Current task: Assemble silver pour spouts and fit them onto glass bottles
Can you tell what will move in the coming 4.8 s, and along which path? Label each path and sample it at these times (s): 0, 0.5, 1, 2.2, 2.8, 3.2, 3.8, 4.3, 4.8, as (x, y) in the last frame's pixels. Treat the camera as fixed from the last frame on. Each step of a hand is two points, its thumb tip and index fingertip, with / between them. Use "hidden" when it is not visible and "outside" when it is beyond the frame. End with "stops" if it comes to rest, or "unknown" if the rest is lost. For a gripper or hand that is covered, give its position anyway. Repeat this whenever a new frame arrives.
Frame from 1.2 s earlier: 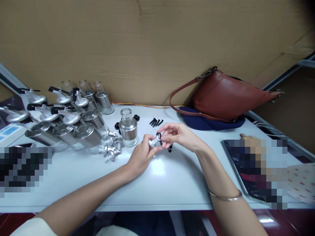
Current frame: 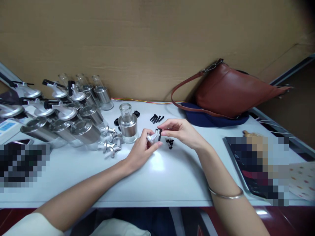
right hand: (160, 134)/(159, 129) (158, 134)/(160, 129) (158, 133)/(162, 132) (157, 133)/(158, 131) (157, 135)/(159, 133) (157, 135)/(159, 131) (156, 137)/(161, 135) (156, 139)/(159, 134) (156, 136)/(151, 130)

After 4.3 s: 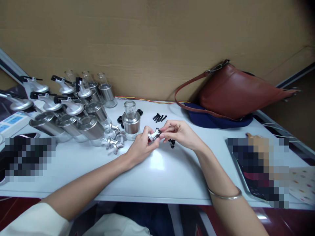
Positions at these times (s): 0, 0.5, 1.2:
right hand: (159, 138)/(162, 133) (160, 135)/(154, 129) (160, 137)/(156, 131)

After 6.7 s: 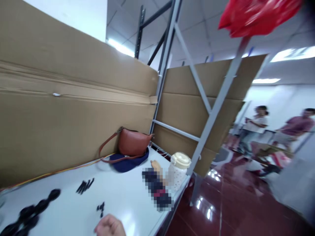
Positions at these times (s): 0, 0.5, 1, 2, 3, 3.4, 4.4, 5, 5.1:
black spout lever: hidden hidden (99, 228) outside outside (93, 230) outside outside outside

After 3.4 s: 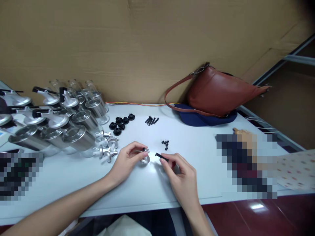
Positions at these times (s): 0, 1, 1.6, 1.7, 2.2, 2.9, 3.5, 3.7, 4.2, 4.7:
silver pour spout: (145, 156) (149, 168) (149, 166) (149, 167) (151, 163) (158, 160) (162, 157) stops
black spout lever: (160, 156) (153, 158) (151, 158) (151, 158) (150, 152) (157, 147) (162, 145) (161, 145) (162, 146) (170, 152)
round black stopper: (122, 126) (122, 126) (122, 126) (122, 126) (122, 126) (122, 126) (127, 132) (131, 133) (148, 157) (153, 160)
left hand: (148, 153)/(146, 151) (153, 162)/(149, 154) (153, 159)/(146, 156) (152, 158)/(146, 156) (150, 152)/(141, 153) (119, 126)/(120, 124) (123, 126)/(125, 126) (128, 132)/(129, 132) (150, 163)/(149, 155) (152, 165)/(154, 157)
right hand: (164, 159)/(160, 159) (157, 163)/(159, 171) (151, 170)/(149, 160) (152, 171)/(150, 163) (150, 170)/(148, 161) (157, 167)/(159, 160) (160, 165)/(164, 158) (160, 165)/(164, 158) (162, 162)/(159, 157) (160, 162)/(164, 164)

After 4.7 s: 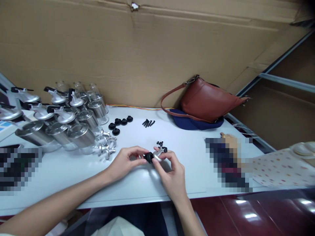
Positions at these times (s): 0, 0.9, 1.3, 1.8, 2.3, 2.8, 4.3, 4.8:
silver pour spout: (157, 155) (157, 154) (156, 155) (156, 155) (154, 156) (153, 158) (151, 156) (150, 158)
black spout lever: (164, 149) (164, 150) (163, 152) (163, 155) (162, 157) (161, 161) (153, 151) (151, 152)
right hand: (155, 159)/(158, 160) (158, 160)/(161, 155) (155, 160)/(161, 161) (154, 160)/(158, 156) (153, 161)/(153, 154) (151, 163)/(150, 156) stops

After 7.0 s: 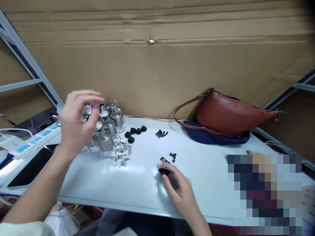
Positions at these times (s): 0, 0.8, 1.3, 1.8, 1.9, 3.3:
silver pour spout: (164, 167) (172, 166) (177, 164) (153, 156) (155, 156) (156, 167)
black spout lever: (165, 161) (173, 158) (184, 157) (162, 148) (161, 146) (159, 158)
round black stopper: (164, 172) (171, 171) (174, 168) (150, 163) (153, 164) hidden
glass bottle with steel sleeve: (117, 119) (131, 147) (147, 178) (149, 179) (150, 180) (152, 180)
right hand: (165, 174)/(160, 168) (170, 171)/(165, 165) (179, 172)/(174, 162) (162, 164)/(151, 159) (163, 164)/(150, 159) (166, 175)/(153, 174)

